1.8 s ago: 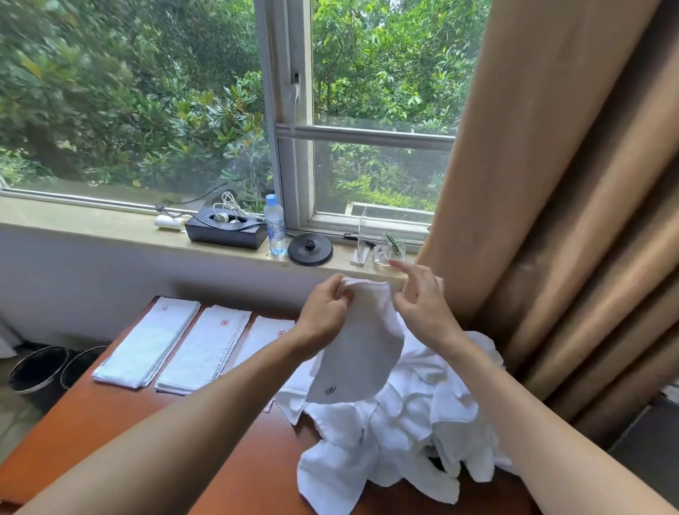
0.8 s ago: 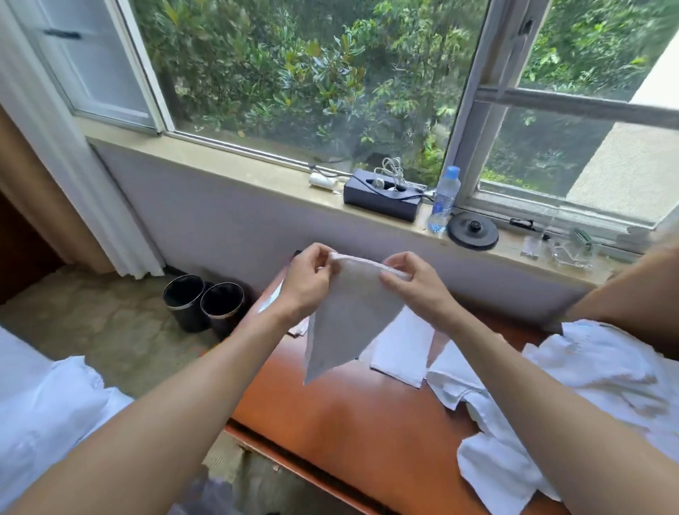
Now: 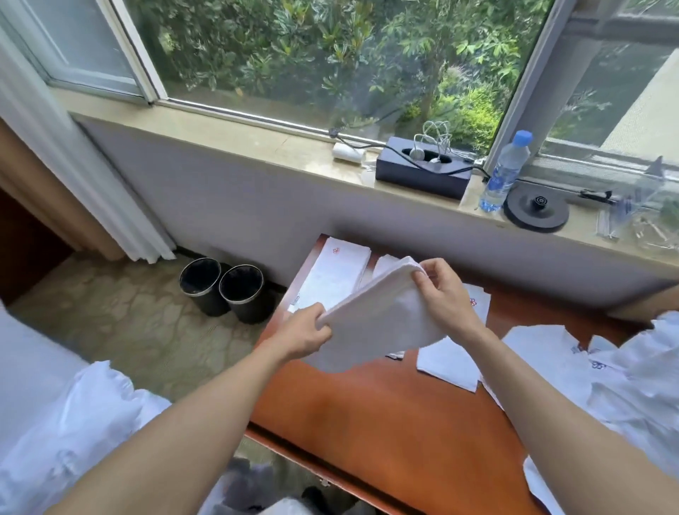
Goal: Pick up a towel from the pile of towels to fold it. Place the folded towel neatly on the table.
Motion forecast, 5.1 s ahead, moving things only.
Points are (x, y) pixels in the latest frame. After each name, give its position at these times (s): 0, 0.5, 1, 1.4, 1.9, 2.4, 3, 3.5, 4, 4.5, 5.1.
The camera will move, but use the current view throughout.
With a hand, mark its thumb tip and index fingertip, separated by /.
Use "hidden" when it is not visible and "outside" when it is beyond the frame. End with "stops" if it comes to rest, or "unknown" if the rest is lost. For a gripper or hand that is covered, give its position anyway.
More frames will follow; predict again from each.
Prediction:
white towel with purple flower: (377, 321) (324, 328) (318, 298) (319, 289) (339, 303) (340, 304) (337, 295) (336, 290) (330, 283) stops
left hand: (324, 329)/(315, 327) (338, 290)/(345, 287) (279, 262)/(280, 262) (300, 238)/(299, 231) (321, 257)/(316, 255) (321, 250)/(322, 250) (298, 298)/(305, 276) (286, 316)/(295, 304) (341, 334)/(357, 323) (501, 505)/(522, 488) outside
right hand: (415, 270)/(414, 273) (336, 308)/(331, 288) (311, 250)/(304, 250) (318, 243)/(320, 242) (352, 253)/(348, 248) (358, 254)/(361, 252) (331, 308)/(346, 297) (320, 328)/(336, 315) (369, 349)/(386, 333) outside outside

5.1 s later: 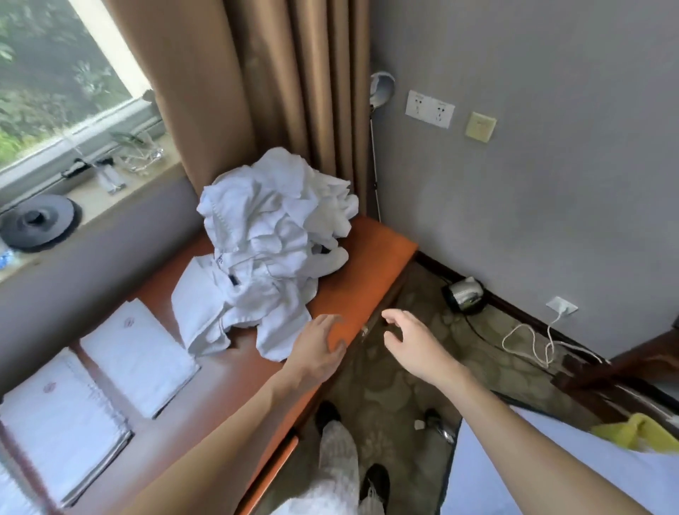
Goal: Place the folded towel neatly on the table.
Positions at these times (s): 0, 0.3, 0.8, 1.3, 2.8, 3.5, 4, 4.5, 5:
white towel with orange-red flower: hidden hidden hidden (283, 180) (338, 136) (356, 109) (362, 138) (360, 135) (386, 141)
left hand: (340, 338)/(342, 318) (340, 286)/(347, 269) (322, 228)/(325, 214) (306, 200)/(301, 192) (289, 138)/(291, 139) (300, 100)/(310, 111) (306, 94)/(303, 105) (317, 107)/(321, 102) (314, 113)/(323, 108)
right hand: (387, 331)/(383, 312) (371, 277)/(368, 262) (348, 210)/(343, 199) (306, 184)/(295, 174) (349, 86)/(356, 84) (374, 50)/(373, 61) (372, 55)/(369, 65) (368, 73)/(366, 83) (377, 90)/(403, 86)

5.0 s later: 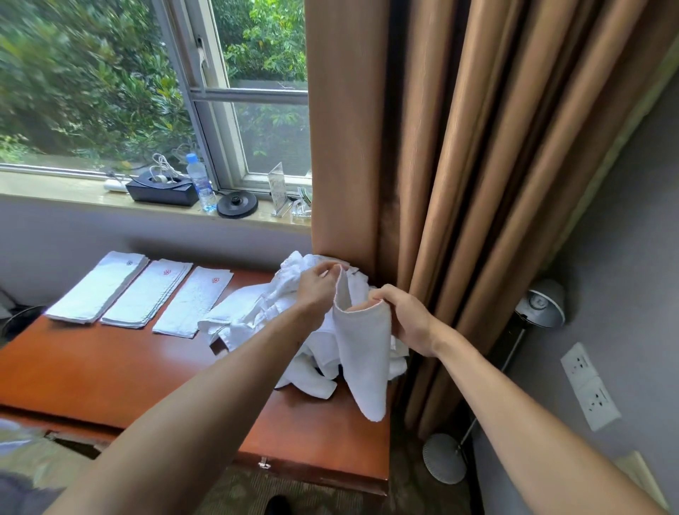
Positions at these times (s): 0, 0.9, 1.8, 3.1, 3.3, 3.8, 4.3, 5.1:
white towel with orange-red flower: (363, 342) (371, 340) (378, 339) (376, 335) (360, 340) (303, 343) (235, 325) (169, 305)
left hand: (335, 268)/(347, 270) (371, 305)/(364, 280) (355, 316)/(363, 304) (368, 290)/(379, 292) (355, 292)/(368, 293) (289, 296)/(279, 298) (227, 276)/(218, 276) (145, 309)/(143, 317)
right hand: (373, 295)/(383, 312) (385, 302)/(387, 292) (384, 298)/(384, 287) (404, 292)/(394, 280) (395, 310)/(382, 285) (300, 295)/(297, 292) (242, 271)/(238, 273) (188, 253)/(187, 256)

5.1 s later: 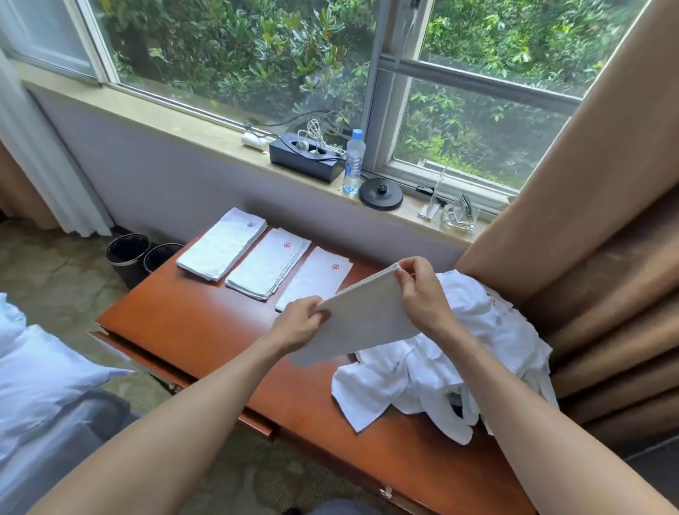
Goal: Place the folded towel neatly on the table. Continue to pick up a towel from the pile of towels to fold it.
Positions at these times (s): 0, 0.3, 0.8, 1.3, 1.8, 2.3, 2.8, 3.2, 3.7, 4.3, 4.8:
white towel with orange-red flower: (359, 316) (324, 333) (295, 319) (236, 292) (236, 256) (243, 253) (263, 262) (261, 269) (268, 269) (267, 261) (265, 260)
left hand: (326, 311)/(322, 319) (349, 302)/(349, 300) (266, 301)/(267, 297) (219, 268)/(212, 271) (222, 226)/(219, 227) (250, 217)/(241, 218) (273, 223)/(273, 224) (267, 235)/(266, 236) (269, 236)/(269, 237) (234, 266)/(243, 259) (249, 279)/(261, 270)
right hand: (400, 268)/(397, 271) (364, 312)/(357, 287) (309, 305)/(307, 306) (241, 264)/(235, 270) (252, 237)/(250, 241) (273, 226)/(272, 228) (298, 229)/(299, 231) (288, 248)/(292, 246) (294, 245)/(300, 247) (267, 282)/(278, 276) (283, 297)/(297, 296)

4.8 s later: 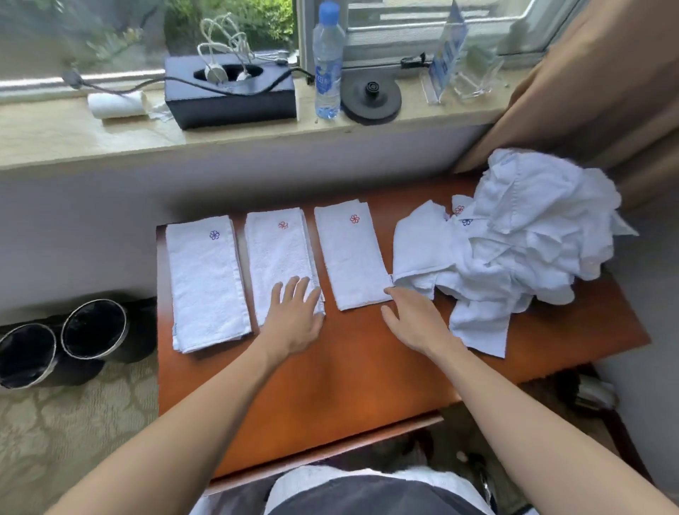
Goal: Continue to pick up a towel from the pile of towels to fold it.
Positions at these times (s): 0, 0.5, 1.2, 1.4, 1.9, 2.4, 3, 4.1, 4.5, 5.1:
white towel with red flower: hidden hidden hidden hidden hidden hidden (597, 214) outside outside outside
left hand: (320, 311)/(315, 289) (535, 369)/(532, 336) (666, 356)/(676, 331) outside outside/(674, 262) (642, 267)/(631, 240) (603, 246)/(598, 239) outside outside outside
right hand: (385, 306)/(388, 290) (603, 392)/(598, 369) outside outside outside (668, 243)/(646, 228) (623, 250)/(604, 227) outside outside outside

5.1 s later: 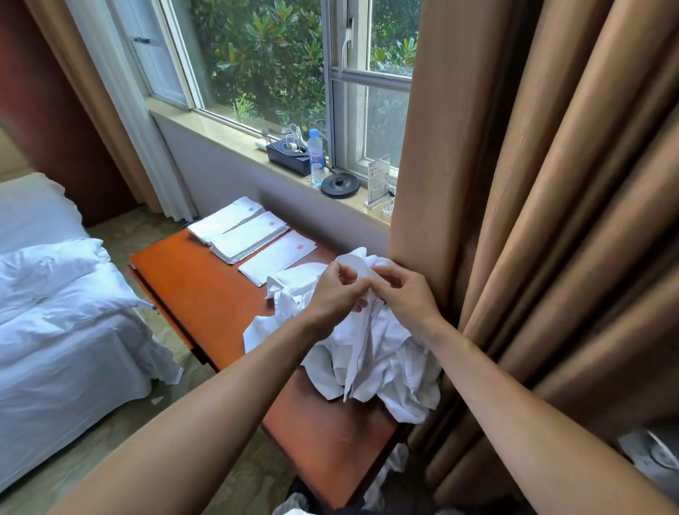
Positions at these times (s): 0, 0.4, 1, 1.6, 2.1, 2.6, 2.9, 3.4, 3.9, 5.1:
white towel with red flower: (359, 324) (363, 328) (364, 335) (355, 316) (343, 314) (365, 336) (358, 324) (349, 329) (333, 329) (123, 372)
left hand: (368, 281)/(354, 278) (357, 289)/(363, 270) (361, 280)/(356, 282) (345, 264)/(347, 265) (305, 287)/(307, 267) (367, 300)/(363, 302) (361, 295)/(369, 276) (347, 289)/(347, 290) (327, 282)/(329, 297) (115, 341)/(111, 334)
right hand: (370, 279)/(368, 273) (375, 283)/(368, 274) (372, 283)/(368, 280) (357, 319)/(361, 319) (379, 313)/(378, 319) (371, 293)/(363, 289) (371, 285)/(360, 277) (360, 284)/(363, 284) (342, 283)/(344, 281) (147, 326)/(142, 325)

